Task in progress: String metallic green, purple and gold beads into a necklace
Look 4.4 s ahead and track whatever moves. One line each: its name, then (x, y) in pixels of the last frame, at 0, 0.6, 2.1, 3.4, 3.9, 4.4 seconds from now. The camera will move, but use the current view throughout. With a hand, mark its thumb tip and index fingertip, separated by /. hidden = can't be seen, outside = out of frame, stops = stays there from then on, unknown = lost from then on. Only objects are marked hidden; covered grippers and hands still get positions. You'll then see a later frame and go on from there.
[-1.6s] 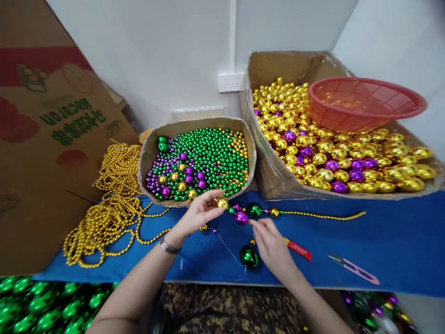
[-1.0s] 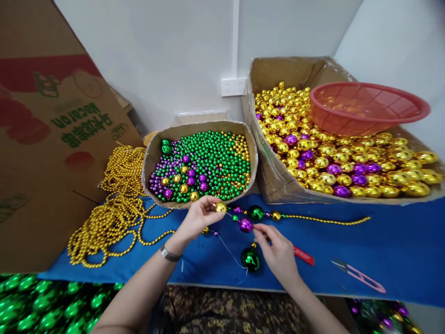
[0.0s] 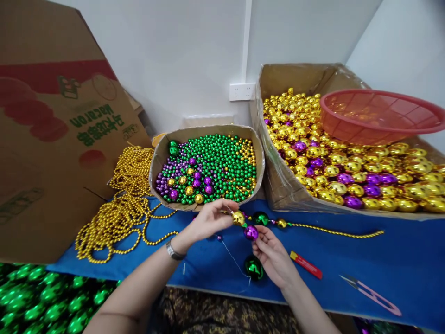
partly strung bead necklace: (229, 221) (229, 221) (234, 230) (222, 232) (225, 228) (225, 228)
long beading needle: (245, 225) (255, 221) (258, 223) (290, 215) (280, 208) (272, 202)
medium gold bead: (238, 218) (244, 211) (259, 244) (239, 242) stops
medium purple bead: (251, 232) (259, 228) (257, 238) (222, 242) stops
large green bead: (174, 152) (174, 152) (174, 152) (174, 152) (173, 148) (239, 191)
small purple bead: hidden hidden (252, 216) (253, 244) stops
left hand: (232, 210)/(236, 203) (220, 173)/(221, 172) (252, 214)/(251, 215) (203, 218)/(208, 210) (181, 149)/(173, 143) (228, 208)/(233, 180)
right hand: (256, 237)/(256, 228) (266, 234)/(266, 226) (265, 231)/(258, 219) (289, 239)/(280, 237) unknown

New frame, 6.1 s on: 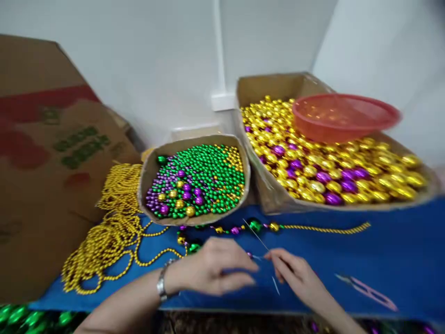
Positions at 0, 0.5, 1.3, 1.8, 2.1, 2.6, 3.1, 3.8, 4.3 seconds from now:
long beading needle: (257, 236) (239, 232) (211, 228) (215, 237) (219, 240) (225, 237) (243, 232) (249, 226) (253, 233)
large green bead: (161, 161) (167, 172) (179, 199) (190, 213) (202, 226) (229, 242) (249, 240) (255, 235) (256, 237)
small gold bead: hidden hidden hidden hidden hidden hidden hidden (234, 200) (242, 216)
left hand: (247, 273)/(256, 263) (168, 159)/(167, 154) (172, 197)/(176, 195) (186, 215)/(188, 206) (205, 233)/(198, 214) (206, 224)/(208, 210) (238, 189)/(242, 187) (233, 199)/(234, 196) (244, 220)/(243, 212)

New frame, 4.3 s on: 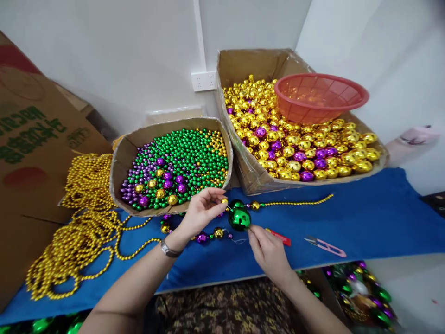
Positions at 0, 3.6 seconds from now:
large green bead: (240, 219) (180, 272)
right hand: (250, 232)/(245, 230) outside

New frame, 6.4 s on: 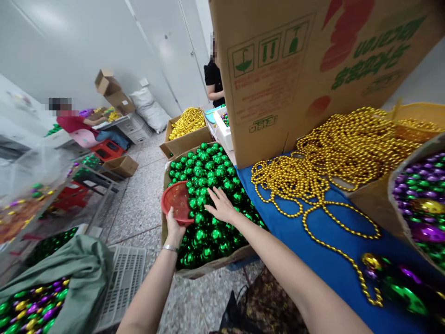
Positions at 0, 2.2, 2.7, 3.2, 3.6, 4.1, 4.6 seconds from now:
red plastic basket: (178, 203) outside outside outside hidden hidden hidden
bunch of large green beads: (200, 199) outside outside outside outside outside outside
left hand: (174, 207)/(180, 201) outside outside unknown
right hand: (205, 207)/(208, 189) (349, 311)/(341, 279) outside outside outside outside outside

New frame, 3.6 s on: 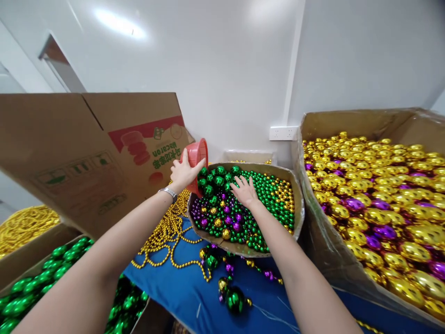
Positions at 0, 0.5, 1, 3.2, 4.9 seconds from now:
red plastic basket: (197, 165) (212, 158) (205, 154) (219, 267) outside
bunch of large green beads: (216, 181) (218, 192) stops
left hand: (207, 162)/(188, 151) (221, 178)/(207, 154) (214, 177)/(198, 152) outside (359, 267)/(366, 236)
right hand: (233, 190)/(231, 185) (244, 199)/(245, 193) (268, 240)/(260, 223) (232, 248)/(232, 227) unknown

